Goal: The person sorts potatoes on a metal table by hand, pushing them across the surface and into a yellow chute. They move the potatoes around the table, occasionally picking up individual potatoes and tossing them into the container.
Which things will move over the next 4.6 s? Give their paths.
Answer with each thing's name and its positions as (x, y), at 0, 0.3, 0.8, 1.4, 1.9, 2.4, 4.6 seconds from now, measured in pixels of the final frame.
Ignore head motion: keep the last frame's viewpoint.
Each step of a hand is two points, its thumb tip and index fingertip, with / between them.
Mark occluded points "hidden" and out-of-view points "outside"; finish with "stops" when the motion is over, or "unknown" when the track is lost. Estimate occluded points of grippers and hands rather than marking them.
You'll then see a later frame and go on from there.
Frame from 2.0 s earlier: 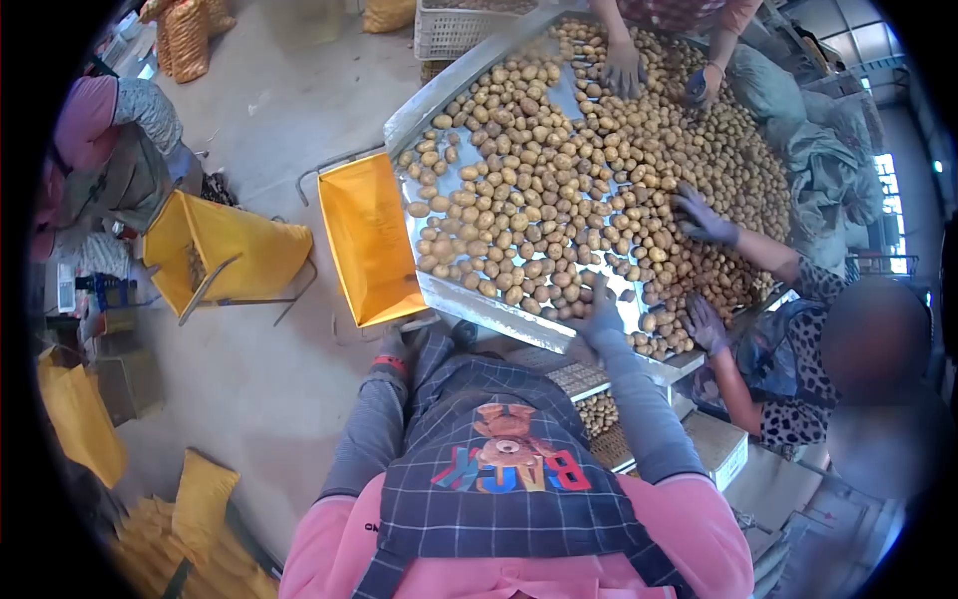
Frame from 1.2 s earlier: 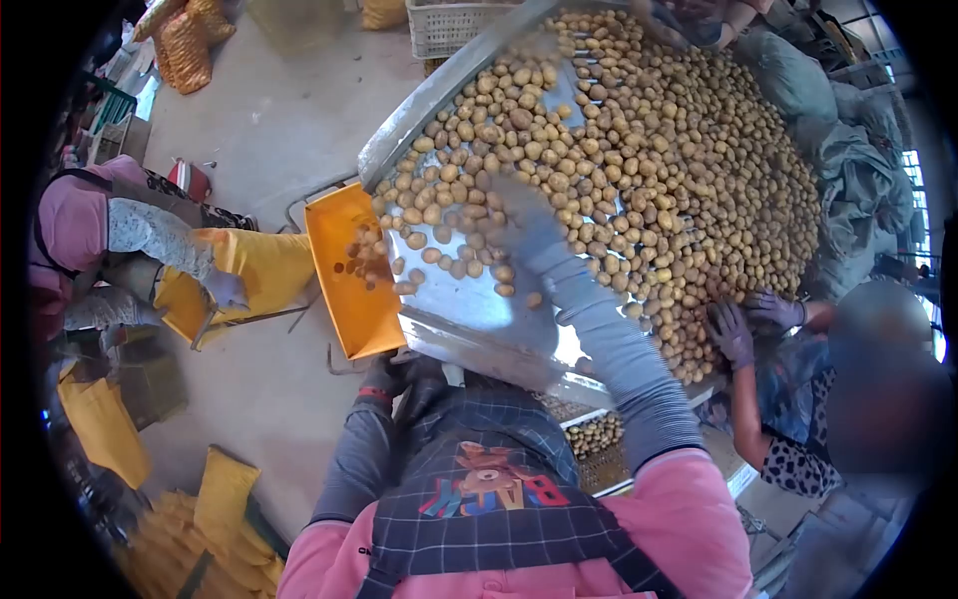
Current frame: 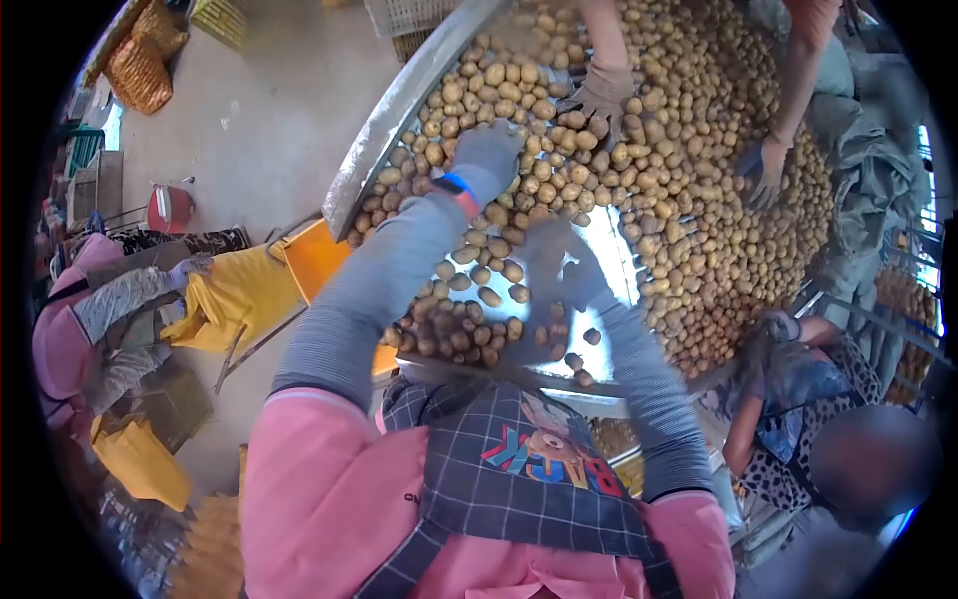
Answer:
loose pile of potatoes: (486, 217) (479, 270) (474, 265) (438, 239) (482, 191) (522, 164) (472, 246)
left hand: (514, 162)/(512, 141) (441, 246)/(445, 224) (361, 352)/(348, 345) (373, 366)/(384, 366) (322, 339)/(290, 338) (529, 94)/(517, 57) (365, 360)/(351, 361)
right hand: (543, 257)/(535, 247) (603, 226)/(622, 196) (538, 369)/(544, 331) (470, 336)/(465, 290) (511, 286)/(531, 248) (702, 184)/(711, 172) (647, 427)/(649, 417)

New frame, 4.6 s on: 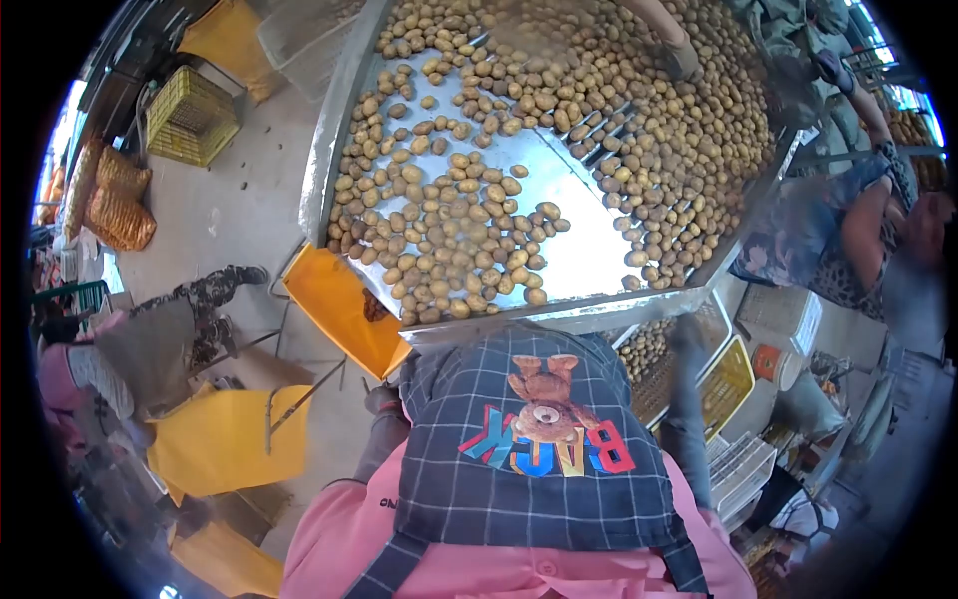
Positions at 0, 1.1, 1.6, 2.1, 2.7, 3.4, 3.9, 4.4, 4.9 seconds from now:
loose pile of potatoes: (449, 240) (429, 234) (408, 233) (434, 186) (423, 255) (426, 229) (435, 229) (443, 239) (424, 200)
left hand: (386, 380)/(376, 387) (487, 298)/(488, 265) (369, 320)/(365, 321) (470, 66)/(454, 48) (423, 309)/(431, 284) (404, 305)/(401, 281) (446, 293)/(446, 264) (355, 363)/(343, 358) (342, 360)/(334, 351)
right hand: (682, 328)/(679, 318) (599, 250)/(608, 205) (572, 138)/(581, 128) (589, 97)/(584, 95) (563, 258)/(553, 219) (650, 224)/(654, 219) (651, 246)/(661, 225) (518, 267)/(516, 257) (454, 162)/(454, 151)

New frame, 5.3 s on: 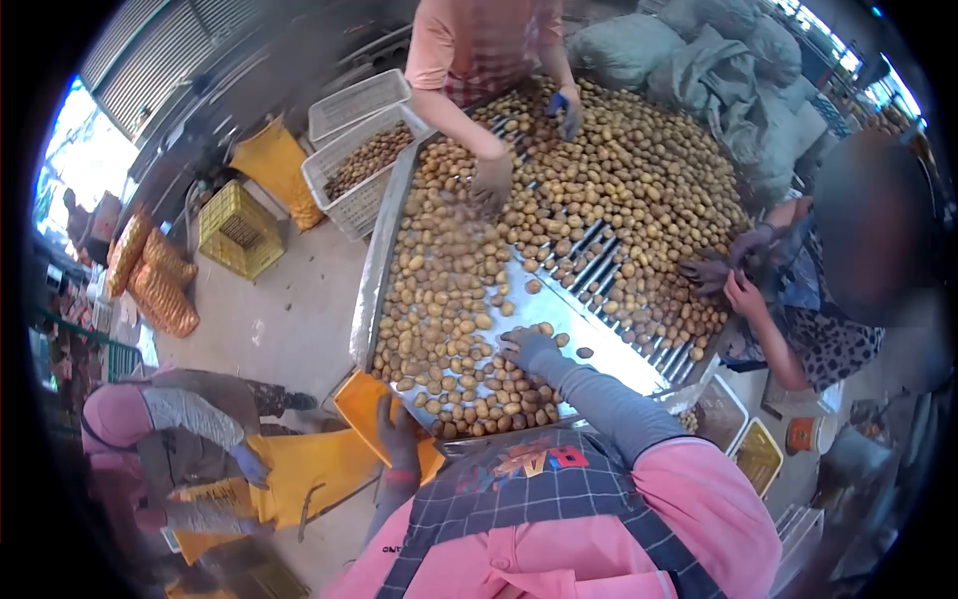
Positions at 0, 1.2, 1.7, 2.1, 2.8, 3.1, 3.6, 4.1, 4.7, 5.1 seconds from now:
loose pile of potatoes: (457, 337) (490, 325) (522, 309) (516, 345) (480, 354) (451, 352) (462, 332) (503, 341) (463, 351) (475, 348)
left hand: (398, 406)/(390, 392) (531, 410)/(552, 387) (483, 404)/(490, 374) (511, 411)/(519, 391) (460, 440)/(460, 419) (481, 411)/(475, 388) (467, 418)/(462, 399) (466, 421)/(460, 399) (485, 425)/(492, 404) (457, 426)/(452, 407)
right hand: (510, 357)/(509, 339) (661, 381)/(671, 366) (600, 312)/(624, 288) (648, 356)/(662, 347) (577, 411)/(576, 368) (482, 420)/(467, 402) (517, 323)/(521, 304) (595, 357)/(584, 355) (630, 390)/(631, 364) (611, 387)/(605, 388)

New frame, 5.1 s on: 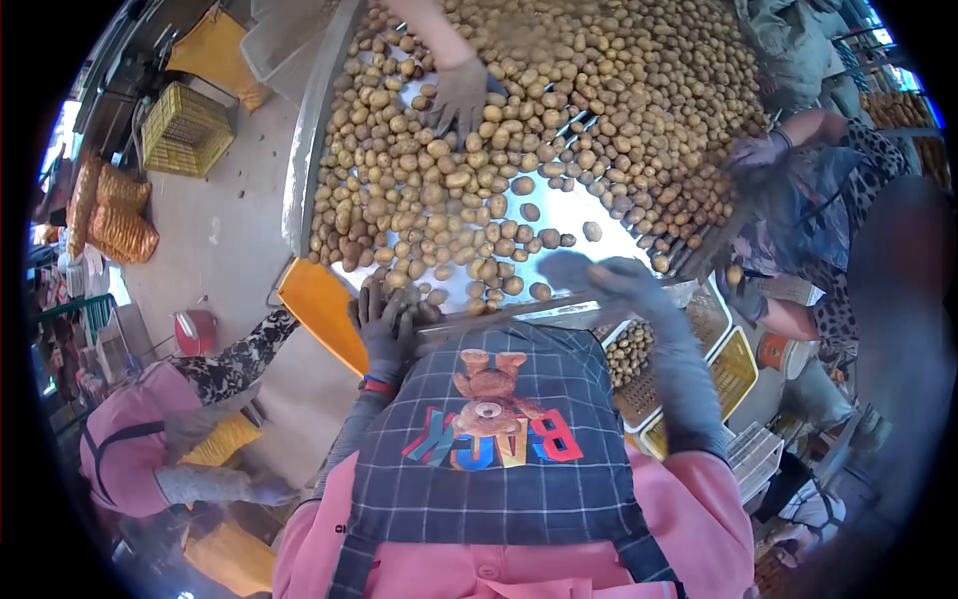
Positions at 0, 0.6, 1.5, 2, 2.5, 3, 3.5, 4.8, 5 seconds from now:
loose pile of potatoes: (427, 217) (414, 220) (397, 217) (404, 209) (438, 211) (415, 204) (398, 225) (411, 245) (411, 245)
oval yellow potato: hidden hidden hidden hidden hidden hidden hidden (501, 206) (504, 245)
left hand: (407, 315)/(400, 292) (412, 295)/(409, 268) (435, 322)/(437, 306) (407, 310)/(406, 294) (501, 301)/(513, 265) (387, 228)/(379, 209) (362, 279)/(361, 256) (354, 375)/(344, 374) (381, 378)/(381, 370)
right hand: (597, 277)/(588, 275) (481, 285)/(474, 273) (411, 260)/(403, 253) (467, 283)/(460, 270) (596, 239)/(610, 225) (440, 311)/(419, 297) (437, 292)/(415, 267) (510, 192)/(485, 189) (509, 225)/(484, 233)

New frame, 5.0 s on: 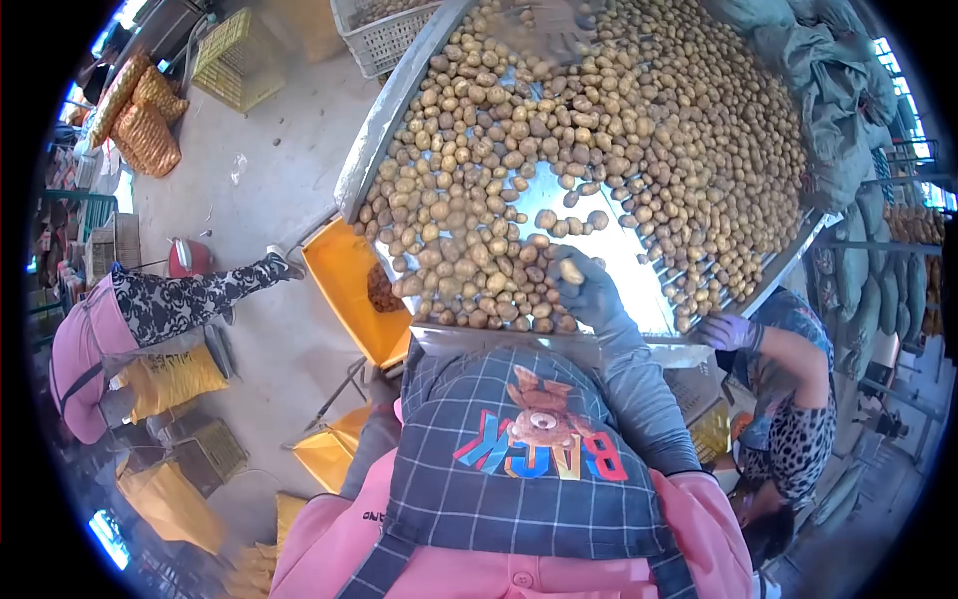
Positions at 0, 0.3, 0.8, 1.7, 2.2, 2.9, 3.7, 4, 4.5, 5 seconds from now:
loose pile of potatoes: (464, 247) (464, 247) (471, 249) (464, 241) (453, 201) (473, 209) (488, 203) (488, 203) (488, 203) (482, 231)
oval yellow potato: (570, 271) (527, 291) hidden hidden hidden hidden hidden hidden hidden hidden
pair of potatoes: hidden hidden hidden hidden hidden hidden (468, 191) (479, 201) (606, 288) hidden
round yellow potato: hidden hidden hidden hidden hidden hidden (523, 140) (578, 181) (632, 277) hidden
left hand: (394, 368)/(393, 360) (369, 370)/(387, 368) (371, 368)/(361, 371) (369, 310)/(352, 296) (365, 313)/(349, 300) (431, 257)/(434, 228) (486, 191)/(473, 167) (484, 197)/(483, 179) (501, 244)/(509, 227) (504, 308)/(521, 288)
right hand: (581, 255)/(554, 255) (534, 278)/(515, 270) (581, 307)/(571, 296) (520, 326)/(522, 260) (507, 231)/(508, 184) (530, 178)/(540, 146) (519, 147)/(529, 129) (563, 191)/(565, 171) (653, 287)/(624, 269) (671, 373)/(675, 361)

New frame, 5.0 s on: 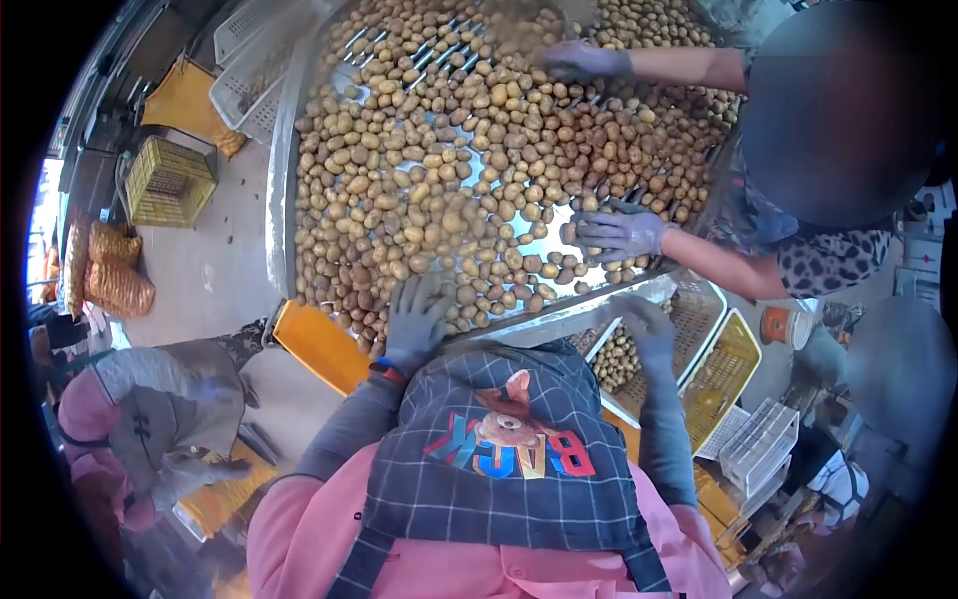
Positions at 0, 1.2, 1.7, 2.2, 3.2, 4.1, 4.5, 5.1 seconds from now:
loose pile of potatoes: (419, 247) (408, 239) (412, 275) (414, 277) (427, 240) (411, 263) (407, 246) (408, 249)
left hand: (439, 317)/(445, 293) (368, 194)/(354, 177) (383, 311)/(375, 293) (343, 317)/(323, 300) (395, 226)/(388, 215) (492, 320)/(495, 294) (363, 353)/(358, 331) (359, 338)/(335, 323)
right hand: (634, 315)/(636, 301) (418, 323)/(378, 300) (401, 215)/(396, 210) (583, 298)/(572, 306) (455, 184)/(454, 178) (617, 314)/(612, 305) (559, 300)/(575, 246) (457, 235)/(453, 222)

